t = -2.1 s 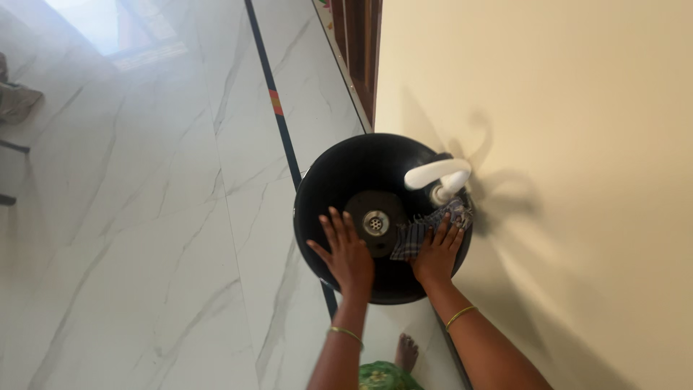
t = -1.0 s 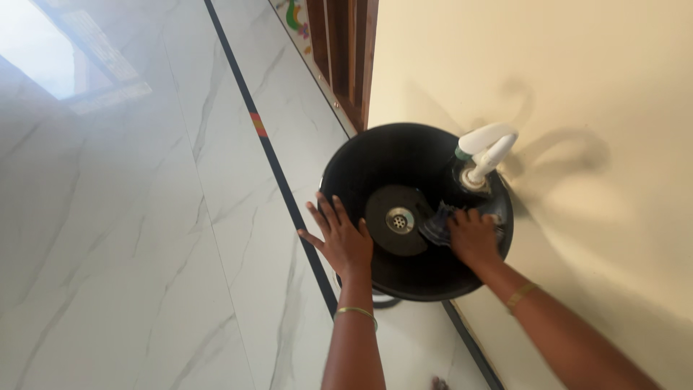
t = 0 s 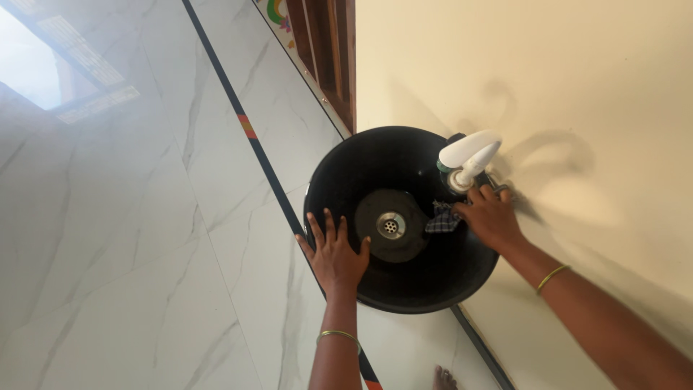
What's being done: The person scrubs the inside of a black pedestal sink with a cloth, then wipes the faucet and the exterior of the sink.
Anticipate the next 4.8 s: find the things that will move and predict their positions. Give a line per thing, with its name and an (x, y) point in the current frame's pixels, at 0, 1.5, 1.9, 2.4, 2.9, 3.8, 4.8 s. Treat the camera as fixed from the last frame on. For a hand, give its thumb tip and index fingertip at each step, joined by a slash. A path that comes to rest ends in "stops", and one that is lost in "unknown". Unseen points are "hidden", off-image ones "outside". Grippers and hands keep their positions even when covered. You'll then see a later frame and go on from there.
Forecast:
blue-grey checked cloth: (452, 214) (459, 187) (468, 180) (412, 122) (339, 148) (436, 179) (449, 262)
left hand: (367, 238)/(341, 217) (368, 231)/(347, 224) (372, 235)/(353, 230) (372, 221)/(337, 208) (371, 222)/(330, 205) (367, 221)/(332, 211) (347, 208)/(319, 197)
right hand: (466, 215)/(459, 213) (443, 200)/(449, 176) (435, 157)/(441, 151) (397, 127)/(396, 109) (326, 169)/(311, 160) (430, 206)/(428, 191) (464, 284)/(440, 275)

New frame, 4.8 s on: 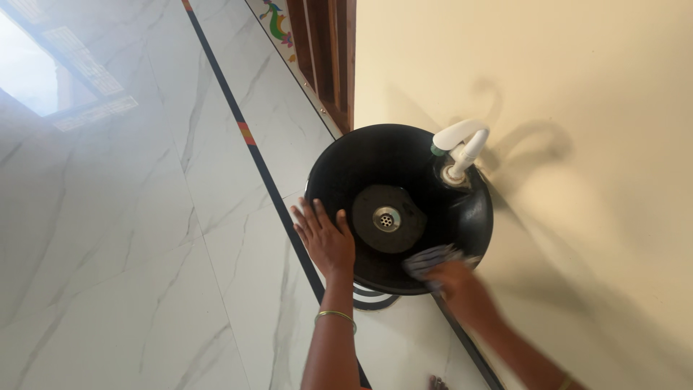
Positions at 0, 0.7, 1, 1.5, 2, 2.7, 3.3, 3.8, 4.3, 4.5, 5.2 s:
blue-grey checked cloth: (435, 262) (339, 223) (332, 226) (313, 187) (397, 124) (367, 238) (365, 229) (407, 207) (364, 234) (408, 247) (381, 265)
left hand: (339, 208)/(313, 198) (312, 224)/(302, 214) (305, 220)/(291, 209) (319, 221)/(291, 218) (321, 220)/(297, 215) (321, 241)/(304, 208) (319, 235)/(300, 205) (327, 227)/(303, 207) stops
right hand: (449, 283)/(427, 274) (333, 245)/(327, 223) (340, 261)/(327, 241) (314, 223)/(299, 198) (385, 157)/(381, 127) (373, 252)/(363, 253) (363, 256)/(355, 236) (397, 226)/(397, 205) (359, 253)/(347, 238) (408, 268)/(407, 260) (382, 283)/(381, 279)

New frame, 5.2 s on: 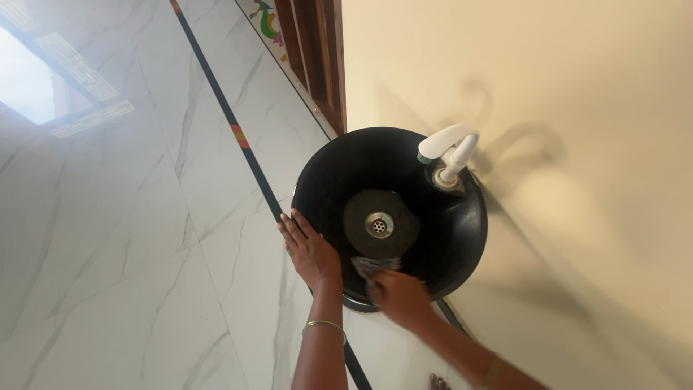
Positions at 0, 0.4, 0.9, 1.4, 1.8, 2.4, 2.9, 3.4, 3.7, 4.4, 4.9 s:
blue-grey checked cloth: (375, 269) (428, 235) (385, 267) (403, 259) (394, 271) (347, 259) (322, 222) (302, 194) (319, 152) (336, 140) (361, 135)
left hand: (317, 234)/(291, 211) (316, 234)/(292, 211) (314, 233)/(289, 209) (310, 239)/(292, 209) (309, 235)/(290, 209) (305, 232)/(290, 211) (310, 222)/(287, 211) (302, 219)/(284, 212) stops
right hand: (376, 287)/(376, 283) (433, 248)/(434, 237) (397, 283)/(391, 275) (409, 279)/(407, 277) (408, 282)/(404, 279) (352, 280)/(345, 257) (326, 237)/(317, 221) (304, 226)/(290, 207) (320, 167)/(301, 157) (337, 153)/(326, 135) (366, 143)/(369, 126)

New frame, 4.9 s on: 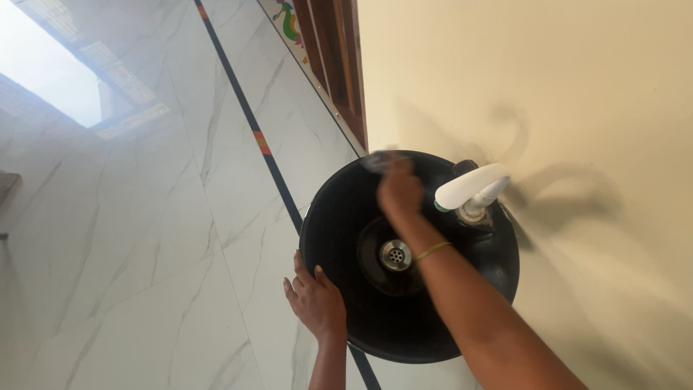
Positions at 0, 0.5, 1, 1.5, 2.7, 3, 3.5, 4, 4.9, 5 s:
blue-grey checked cloth: (386, 163) (346, 288) (411, 309) (482, 284) (488, 246) (450, 201) (433, 313) (419, 295) (453, 250) (445, 229)
left hand: (316, 268)/(294, 256) (314, 265)/(297, 253) (339, 280)/(344, 252) (382, 300)/(378, 282) (380, 289)/(378, 285) (379, 289)/(379, 286) (389, 289)/(383, 284) (384, 287)/(366, 250) (386, 285)/(386, 273) (386, 288)/(385, 273)
right hand: (390, 171)/(395, 153) (359, 322)/(336, 307) (406, 318)/(401, 309) (493, 298)/(493, 293) (460, 258)/(453, 251) (420, 213)/(419, 209) (425, 288)/(417, 280) (385, 285)/(373, 258) (432, 246)/(424, 241) (426, 225)/(420, 216)

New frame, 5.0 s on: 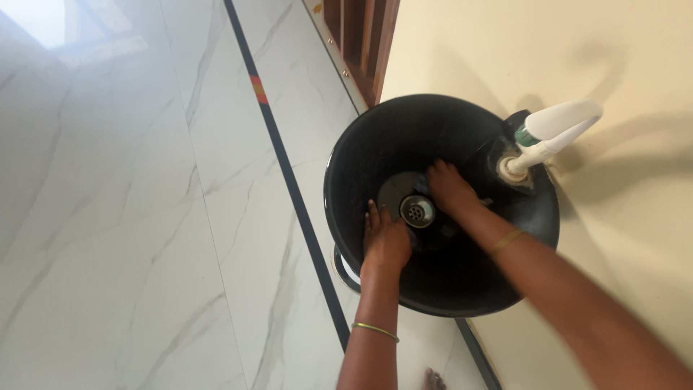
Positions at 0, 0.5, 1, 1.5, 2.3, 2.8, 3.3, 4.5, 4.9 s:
blue-grey checked cloth: (455, 193) (424, 248) (507, 162) (508, 163) (512, 222) (478, 143) (491, 197) (496, 262) (600, 154)
left hand: (398, 235)/(396, 223) (389, 225)/(392, 186) (384, 218)/(394, 199) (389, 219)/(393, 212) (393, 227)/(397, 217) (399, 228)/(398, 213) (401, 227)/(396, 215) (401, 244)/(397, 225) (576, 209)/(550, 186)
right hand: (437, 187)/(432, 178) (417, 259)/(394, 238) (470, 170)/(473, 149) (471, 162)/(480, 142) (478, 237)/(478, 230) (460, 170)/(463, 156) (480, 219)/(474, 212) (508, 231)/(491, 230) (643, 114)/(625, 122)

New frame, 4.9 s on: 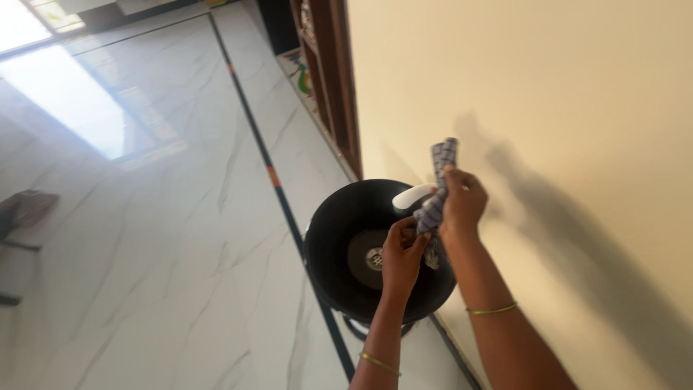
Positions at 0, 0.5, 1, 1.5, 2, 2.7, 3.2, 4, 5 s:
blue-grey checked cloth: (436, 197) (407, 201) (407, 202) (413, 203) (417, 210) (416, 256) (355, 238) (361, 199) (406, 183)
left hand: (428, 233)/(419, 221) (422, 213)/(414, 187) (424, 210)/(404, 191) (413, 204)/(408, 192) (402, 234)/(400, 195) (404, 258)/(396, 248) (340, 219)/(344, 224) (362, 190)/(359, 181) (408, 191)/(399, 191)
right hand: (449, 171)/(447, 177) (428, 185)/(433, 181) (409, 181)/(408, 193) (415, 186)/(415, 192) (433, 197)/(431, 182) (442, 230)/(443, 228) (390, 242)/(386, 242) (433, 176)/(427, 175) (414, 186)/(409, 179)

